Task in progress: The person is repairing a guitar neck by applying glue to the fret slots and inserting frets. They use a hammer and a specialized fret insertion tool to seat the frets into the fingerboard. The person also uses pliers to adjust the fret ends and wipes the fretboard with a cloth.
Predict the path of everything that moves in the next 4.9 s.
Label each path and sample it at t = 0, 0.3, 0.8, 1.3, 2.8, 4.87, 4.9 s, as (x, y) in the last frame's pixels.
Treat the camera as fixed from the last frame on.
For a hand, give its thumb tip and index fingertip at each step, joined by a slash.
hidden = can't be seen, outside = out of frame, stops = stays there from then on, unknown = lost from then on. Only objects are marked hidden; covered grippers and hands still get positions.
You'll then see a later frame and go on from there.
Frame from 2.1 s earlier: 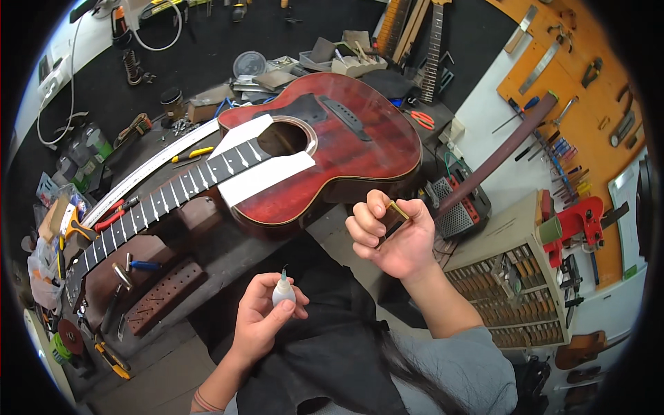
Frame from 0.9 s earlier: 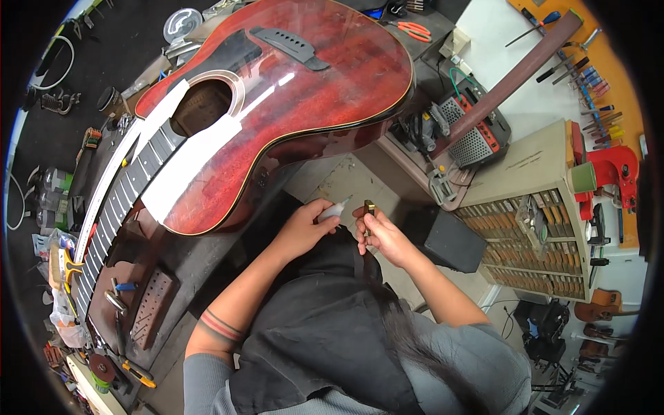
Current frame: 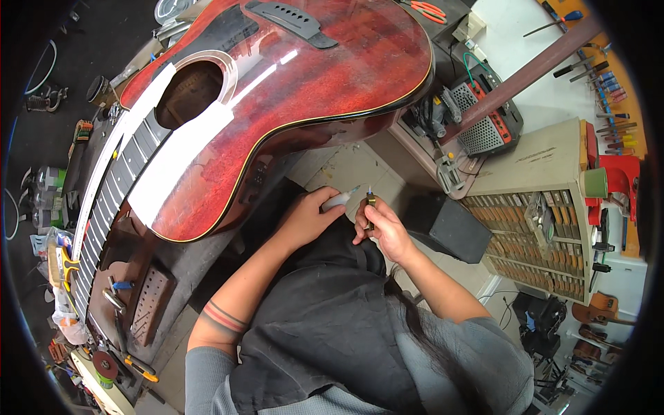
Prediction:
small translucent glue bottle: (337, 200) (339, 201) (339, 202) (339, 202) (338, 201) (113, 315) (113, 316)
brass lighter: (370, 205) (369, 205) (368, 204) (368, 204) (367, 202) (151, 277) (151, 277)
left hand: (345, 210)/(339, 200) (344, 211)/(340, 201) (344, 212)/(340, 200) (344, 211)/(340, 200) (346, 210)/(343, 199) (119, 317)/(113, 316) (119, 317)/(113, 316)
right hand: (368, 205)/(360, 213) (367, 204)/(361, 214) (366, 202)/(359, 213) (366, 202)/(358, 213) (365, 204)/(357, 208) (148, 327)/(140, 327) (146, 328)/(139, 328)

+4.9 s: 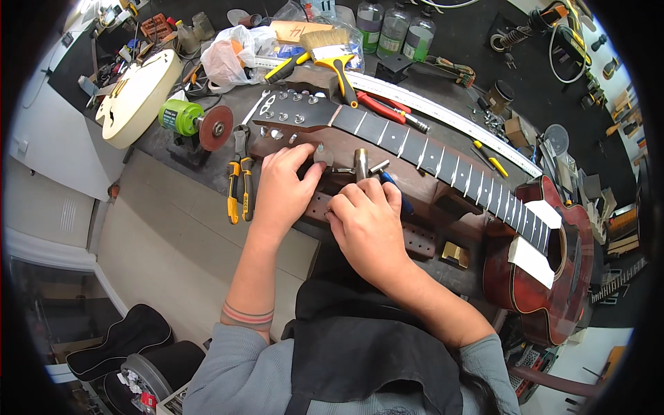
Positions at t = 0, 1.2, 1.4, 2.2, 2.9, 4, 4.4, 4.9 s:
yellow and black cutting pliers: (241, 171) (230, 179) (216, 210) (367, 300) (373, 304) (370, 301) (372, 302) (377, 304)
short piece of fret wire: hidden (367, 247) (369, 255) (422, 274) (421, 277) (427, 269) (463, 260) (443, 269)
left hand: (322, 165)/(314, 151) (229, 210)/(211, 188) (219, 243)/(212, 226) (358, 330)/(368, 313) (363, 332)/(372, 318) (357, 329)/(367, 318) (356, 331)/(369, 317) (361, 334)/(377, 317)
right hand: (336, 216)/(339, 210) (370, 261)/(372, 249) (373, 268)/(376, 258) (426, 278)/(435, 273) (427, 280)/(435, 276) (428, 273)/(442, 268) (450, 271)/(457, 263) (450, 268)/(448, 266)

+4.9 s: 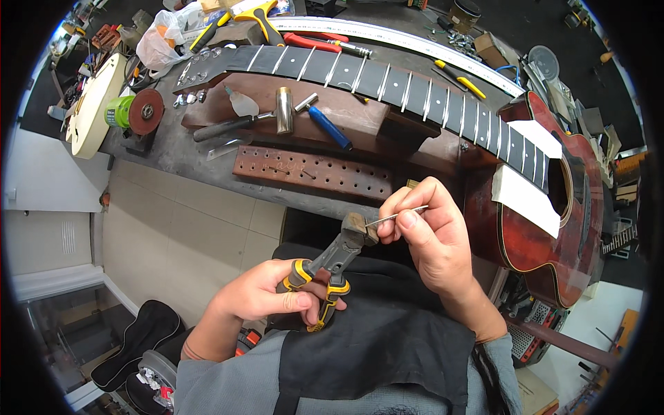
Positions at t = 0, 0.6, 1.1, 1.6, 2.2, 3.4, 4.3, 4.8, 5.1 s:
short piece of fret wire: (395, 216) (379, 219) stops
right hand: (403, 214)/(403, 211) (388, 225)/(399, 216) (382, 221)/(402, 222) (381, 222)/(398, 214) (381, 225)/(398, 216) stops

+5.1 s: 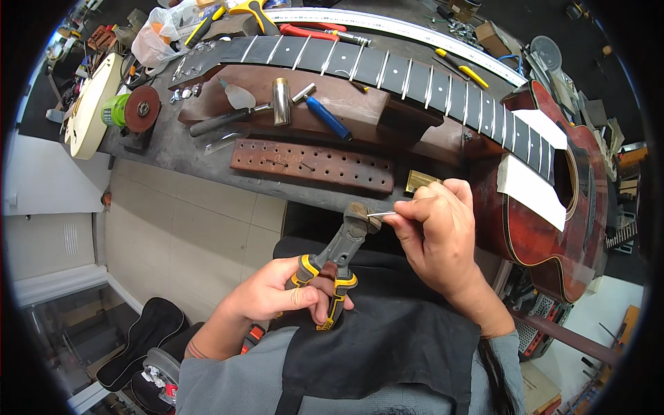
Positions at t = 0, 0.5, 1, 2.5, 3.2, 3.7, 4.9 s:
yellow and black cutting pliers: (332, 258) (334, 257) (336, 259) (172, 210) (162, 171) (169, 146) (175, 162)
short piece of fret wire: (384, 214) (385, 212) (386, 214) (383, 200) (384, 195) (372, 192) (466, 272)
left hand: (318, 294)/(340, 279) (321, 291)/(338, 280) (322, 292)/(340, 283) (179, 231)/(190, 204) (175, 174)/(156, 175) (177, 156)/(158, 151) (459, 279)/(460, 284)
right hand: (384, 220)/(403, 210) (387, 216)/(405, 208) (386, 216)/(405, 208) (399, 210)/(401, 194) (398, 213)/(397, 196) (388, 207)/(396, 197) (445, 302)/(482, 235)

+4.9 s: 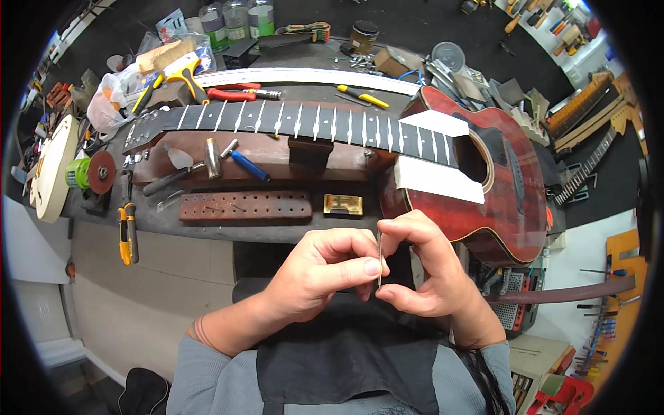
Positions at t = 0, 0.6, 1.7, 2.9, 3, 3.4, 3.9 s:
short piece of fret wire: (380, 258) (436, 186) (431, 153) stops
left hand: (373, 265)/(380, 270) (394, 296)/(415, 276) (375, 278)/(390, 258) stops
right hand: (376, 291)/(378, 222) (431, 223)/(435, 152) (437, 181)/(425, 129) (434, 183)/(427, 130) (434, 182)/(427, 131) (433, 182)/(427, 130) (428, 180)/(424, 130)

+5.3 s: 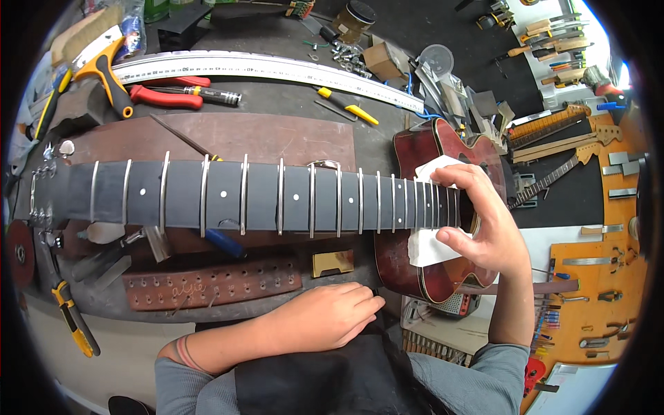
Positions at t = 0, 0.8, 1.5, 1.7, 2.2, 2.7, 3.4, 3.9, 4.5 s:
yellow and black cutting pliers: (66, 301) (66, 301) (66, 301) (66, 301) (66, 301) (66, 301) (66, 301) (66, 301) (203, 398)
short piece of fret wire: (439, 206) hidden hidden hidden hidden hidden (435, 202) (385, 250) (309, 310)
left hand: (369, 321)/(377, 306) (363, 328)/(379, 314) (149, 272)/(135, 236) (151, 268)/(143, 232) (145, 261)/(143, 229) (134, 259)/(134, 232) (123, 325)/(114, 322) (82, 307)/(50, 287) (220, 388)/(194, 353)
right hand: (442, 237)/(444, 177) (432, 168)/(428, 123) (234, 148)/(242, 133) (240, 147)/(248, 132) (312, 121)/(318, 105) (442, 230)/(444, 163) (442, 218)/(453, 181) (398, 363)/(391, 348) (327, 318)/(323, 304)

